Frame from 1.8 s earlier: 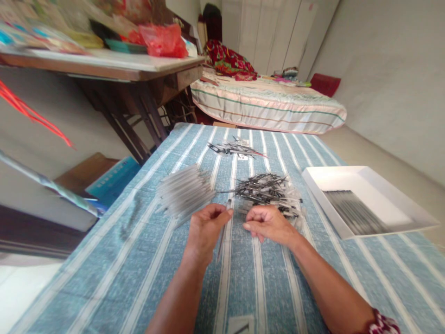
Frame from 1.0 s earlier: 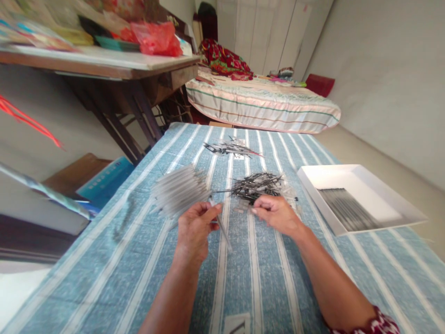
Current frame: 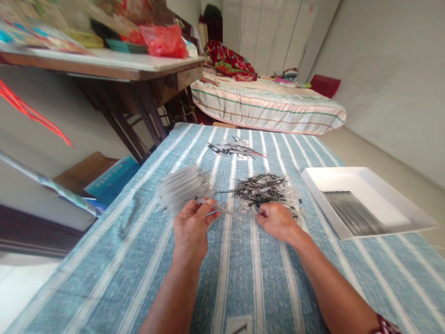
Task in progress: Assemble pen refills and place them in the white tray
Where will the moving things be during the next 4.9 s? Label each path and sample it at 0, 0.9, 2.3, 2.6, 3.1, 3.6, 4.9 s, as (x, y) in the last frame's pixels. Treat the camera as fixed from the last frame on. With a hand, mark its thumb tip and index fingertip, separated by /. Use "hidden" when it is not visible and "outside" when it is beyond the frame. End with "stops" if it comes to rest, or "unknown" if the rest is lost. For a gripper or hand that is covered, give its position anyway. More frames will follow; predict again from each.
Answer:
translucent grey pen: (216, 208) (222, 212) (300, 196) (337, 202) (337, 206) hidden hidden
left hand: (215, 201)/(211, 204) (213, 201)/(210, 205) (219, 201)/(214, 203) (216, 211)/(209, 212) (218, 215)/(214, 224) (217, 216)/(214, 226) (228, 210)/(225, 207)
right hand: (260, 218)/(260, 223) (245, 228)/(247, 230) (305, 200)/(304, 206) (350, 211)/(348, 214) (348, 213)/(349, 220) (350, 215)/(355, 224) (257, 202)/(259, 207)

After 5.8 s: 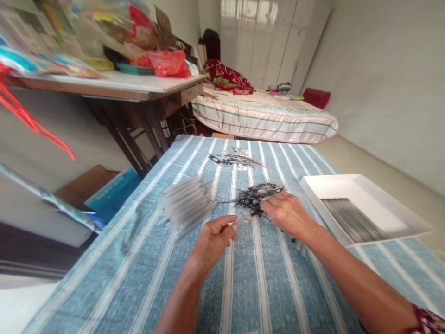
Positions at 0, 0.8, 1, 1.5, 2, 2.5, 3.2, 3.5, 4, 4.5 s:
translucent grey pen: (234, 224) (239, 224) (235, 219) (235, 219) (242, 224) (246, 224) (247, 228) (249, 232) (249, 234) (249, 237)
left hand: (241, 226)/(243, 221) (242, 228)/(245, 232) (239, 224)/(242, 221) (240, 224)/(243, 209) (245, 231)/(251, 215) (247, 230)/(252, 217) (248, 233)/(253, 223) (250, 238)/(257, 233) (250, 241)/(254, 239) (250, 242)/(254, 241)
right hand: (266, 208)/(268, 212) (254, 211)/(257, 214) (255, 209)/(248, 204) (254, 216)/(254, 220) (257, 212)/(256, 212) (258, 216)/(257, 213) (255, 222)/(255, 222) (256, 229)/(256, 229) (256, 228)/(256, 233) (252, 228)/(258, 239)

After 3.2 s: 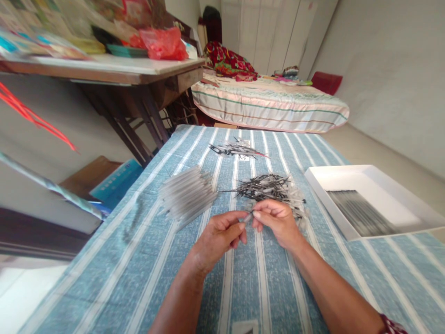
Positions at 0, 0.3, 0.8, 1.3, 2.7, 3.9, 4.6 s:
translucent grey pen: (246, 220) (248, 225) (249, 226) (248, 229) (247, 226) (224, 226) (215, 216)
left hand: (248, 225)/(253, 215) (249, 231)/(257, 226) (249, 233)/(254, 231) (250, 234)/(254, 233) (246, 230)/(252, 229) (229, 206)/(225, 215) (207, 201)/(203, 207)
right hand: (255, 214)/(255, 214) (256, 222)/(255, 221) (255, 220)/(256, 225) (252, 221)/(258, 231) (251, 216)/(262, 228) (248, 217)/(248, 215) (239, 235)/(242, 236)

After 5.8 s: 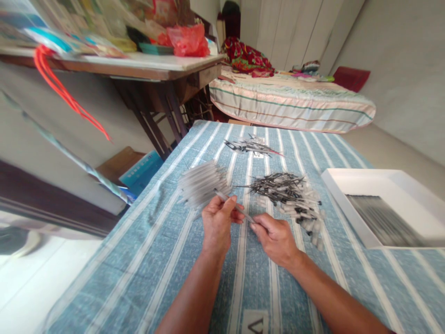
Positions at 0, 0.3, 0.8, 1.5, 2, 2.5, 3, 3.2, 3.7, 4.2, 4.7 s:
translucent grey pen: (236, 208) (237, 206) (307, 191) (363, 209) hidden hidden hidden hidden hidden hidden hidden
left hand: (238, 197)/(235, 202) (241, 196)/(238, 202) (249, 195)/(245, 195) (254, 204)/(249, 204) (239, 199)/(235, 199) (219, 202)/(220, 201) (226, 208)/(227, 212) (233, 209)/(235, 211) (243, 211)/(246, 214) (245, 211)/(246, 219) (244, 211)/(246, 218)
right hand: (255, 225)/(254, 230) (252, 221)/(252, 229) (319, 206)/(316, 210) (378, 218)/(381, 227) (379, 220)/(385, 230) (321, 211)/(325, 222) (291, 207)/(291, 213) (282, 203)/(281, 207) (279, 200)/(278, 201) stops

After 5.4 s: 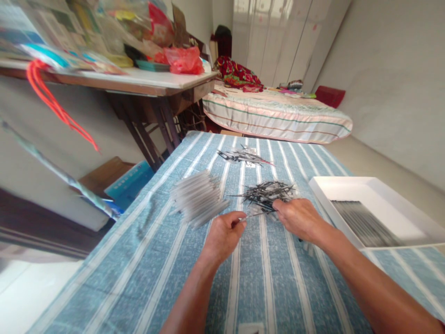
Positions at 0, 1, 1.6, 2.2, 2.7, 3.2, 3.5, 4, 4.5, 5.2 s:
translucent grey pen: (242, 219) (244, 217) (242, 216) (253, 221) (254, 225) (256, 229) stops
left hand: (245, 223)/(249, 220) (250, 221)/(251, 213) (247, 220)/(250, 210) (255, 227)/(260, 221) (256, 230)/(261, 224) (257, 235)/(264, 233) (258, 236)/(262, 235) (256, 238)/(261, 238) (257, 236)/(259, 235) (258, 236)/(258, 235)
right hand: (282, 212)/(279, 212) (274, 200)/(269, 190) (268, 212)/(266, 213) (263, 223)/(264, 224) (263, 225)/(261, 230) (264, 230)/(263, 235) (263, 232)/(261, 231) (259, 231)/(264, 240) (258, 227)/(266, 241) (257, 227)/(264, 239)

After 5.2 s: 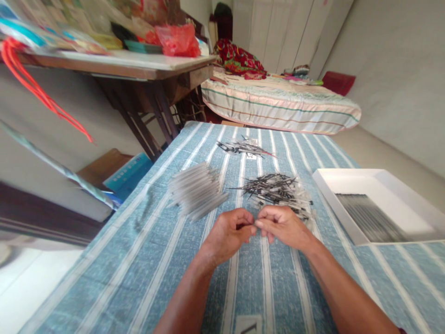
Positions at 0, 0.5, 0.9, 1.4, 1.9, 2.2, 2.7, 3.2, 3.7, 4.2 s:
translucent grey pen: (253, 225) (254, 224) (253, 223) (256, 224) (229, 216) (220, 208) (224, 209) (224, 208) (229, 210) (236, 209)
left hand: (256, 231)/(256, 229) (256, 231)/(254, 230) (255, 231)/(255, 231) (253, 230)/(253, 236) (237, 207)/(232, 212) (222, 198)/(219, 202) (221, 197)/(217, 202) (222, 198)/(221, 202) (227, 200)/(224, 204) (240, 201)/(238, 206)
right hand: (255, 221)/(263, 233) (255, 220)/(263, 231) (255, 220)/(263, 230) (262, 209)/(270, 224) (259, 210)/(260, 211) (255, 215)/(256, 219) (250, 229)/(253, 235) (246, 227)/(245, 230) (249, 227)/(247, 231) (245, 220)/(246, 224)

